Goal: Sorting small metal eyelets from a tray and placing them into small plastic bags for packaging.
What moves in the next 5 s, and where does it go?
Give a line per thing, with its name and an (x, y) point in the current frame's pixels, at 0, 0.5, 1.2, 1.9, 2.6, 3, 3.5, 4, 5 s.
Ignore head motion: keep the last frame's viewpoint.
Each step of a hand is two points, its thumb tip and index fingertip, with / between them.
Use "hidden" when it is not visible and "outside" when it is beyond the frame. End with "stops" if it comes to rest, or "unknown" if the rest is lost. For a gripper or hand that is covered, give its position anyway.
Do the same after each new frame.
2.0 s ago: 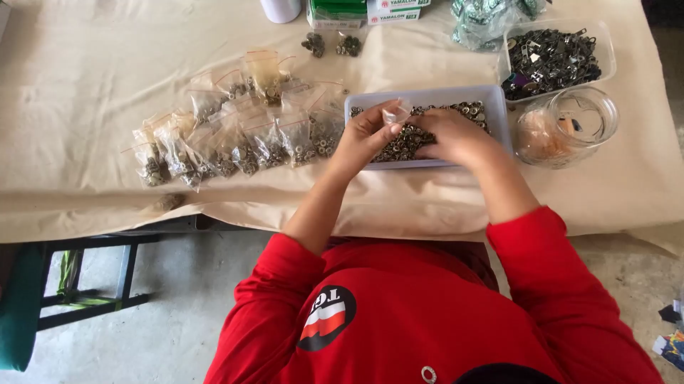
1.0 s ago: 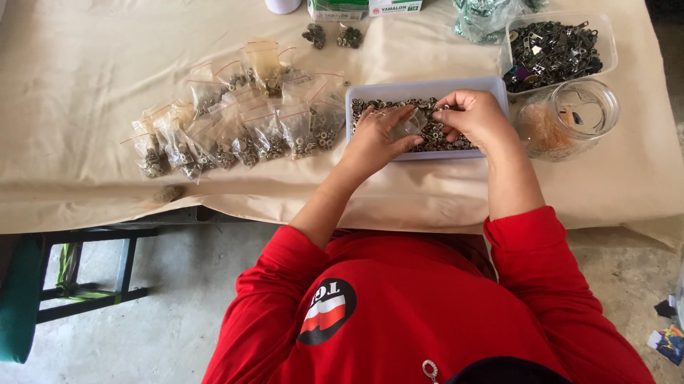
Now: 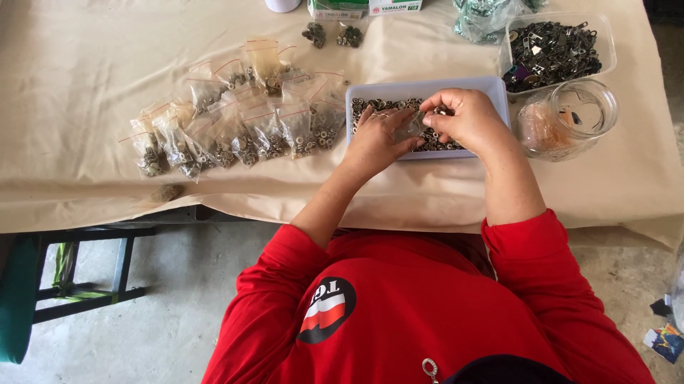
right hand: (430, 125)/(424, 115) (429, 122)/(423, 113) (433, 121)/(424, 113) (431, 122)/(422, 116) (435, 119)/(422, 116) (440, 117)/(434, 110) (425, 139)/(417, 124) (448, 98)/(452, 92) (428, 127)/(425, 114)

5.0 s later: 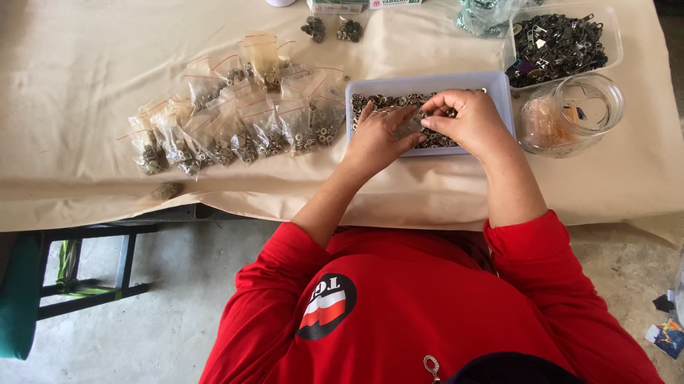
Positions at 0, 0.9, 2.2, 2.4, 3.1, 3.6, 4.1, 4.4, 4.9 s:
right hand: (428, 124)/(425, 111) (442, 114)/(424, 98) (437, 118)/(413, 104) (443, 111)/(423, 95) (440, 106)/(423, 98) (446, 108)/(425, 95) (445, 113)/(420, 94) (434, 119)/(405, 100) (440, 119)/(409, 93)

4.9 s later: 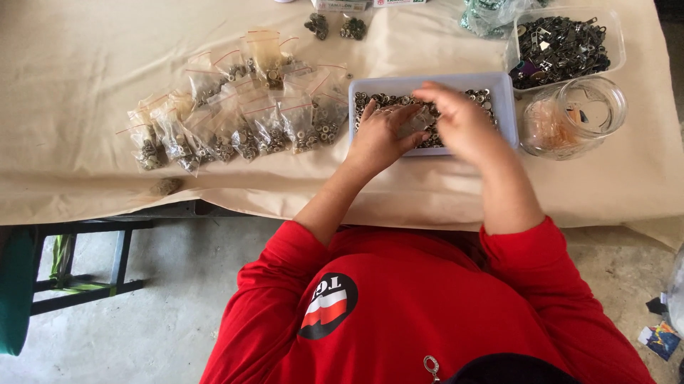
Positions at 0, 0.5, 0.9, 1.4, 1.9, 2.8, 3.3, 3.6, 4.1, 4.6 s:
handful of metal eyelets: hidden (443, 121) (454, 100) (459, 108) (434, 103) (462, 101) (462, 105) (435, 104) hidden hidden
right hand: (445, 118)/(415, 91) (440, 135)/(436, 121) (458, 97)/(459, 89) (456, 93)/(456, 86) (431, 110)/(432, 106) (464, 92)/(458, 78) (464, 93)/(456, 83) (442, 105)/(433, 98) (446, 107)/(437, 100) (434, 130)/(435, 124)

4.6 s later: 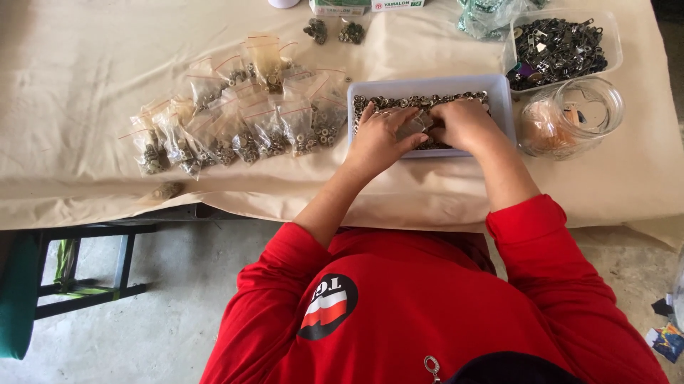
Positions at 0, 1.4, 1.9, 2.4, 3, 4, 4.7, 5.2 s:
handful of metal eyelets: hidden hidden hidden (455, 128) (455, 105) (428, 116) (431, 110) (453, 107)
right hand: (432, 133)/(433, 126) (437, 113)/(426, 111) (463, 88)/(413, 82) (454, 145)/(454, 128) (459, 104)/(459, 97) (432, 120)/(427, 120) (435, 113)/(428, 112) (457, 113)/(431, 92)

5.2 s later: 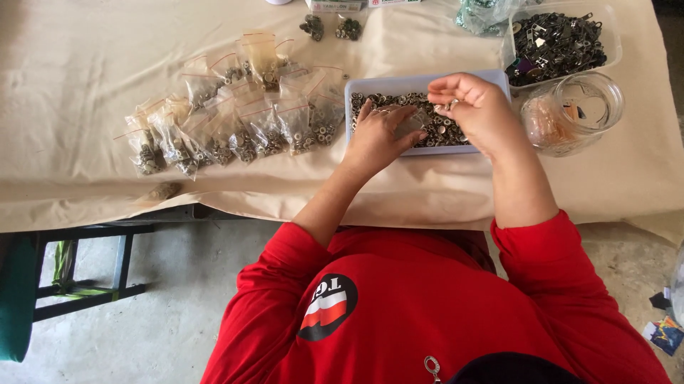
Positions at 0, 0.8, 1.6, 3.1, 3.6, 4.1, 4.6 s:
right hand: (457, 109)/(430, 88) (444, 112)/(416, 89) (432, 139)/(426, 119) (433, 117)/(427, 112) (436, 113)/(428, 108) (429, 131)/(430, 126) (437, 113)/(429, 105)

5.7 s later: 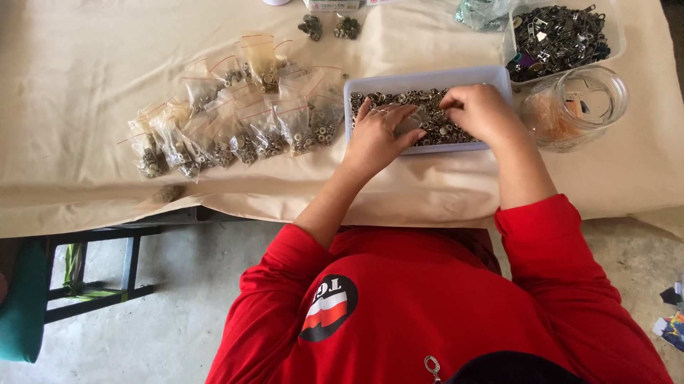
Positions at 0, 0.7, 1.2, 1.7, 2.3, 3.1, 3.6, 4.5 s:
small clear zip bag: (411, 119) (411, 121) (409, 118) (417, 114) (412, 138) (254, 75) (262, 73) (267, 82)
left hand: (424, 134)/(415, 107) (423, 134)/(415, 106) (422, 130)/(416, 105) (426, 135)/(429, 98) (417, 146)/(427, 141) (257, 65)/(261, 58) (263, 81)/(233, 45) (395, 162)/(401, 139)
right hand: (451, 113)/(442, 110) (438, 110)/(431, 109) (439, 115)/(422, 109) (435, 101)/(431, 99) (427, 135)/(432, 134) (482, 183)/(477, 167) (580, 124)/(581, 115) (593, 88)/(591, 74)

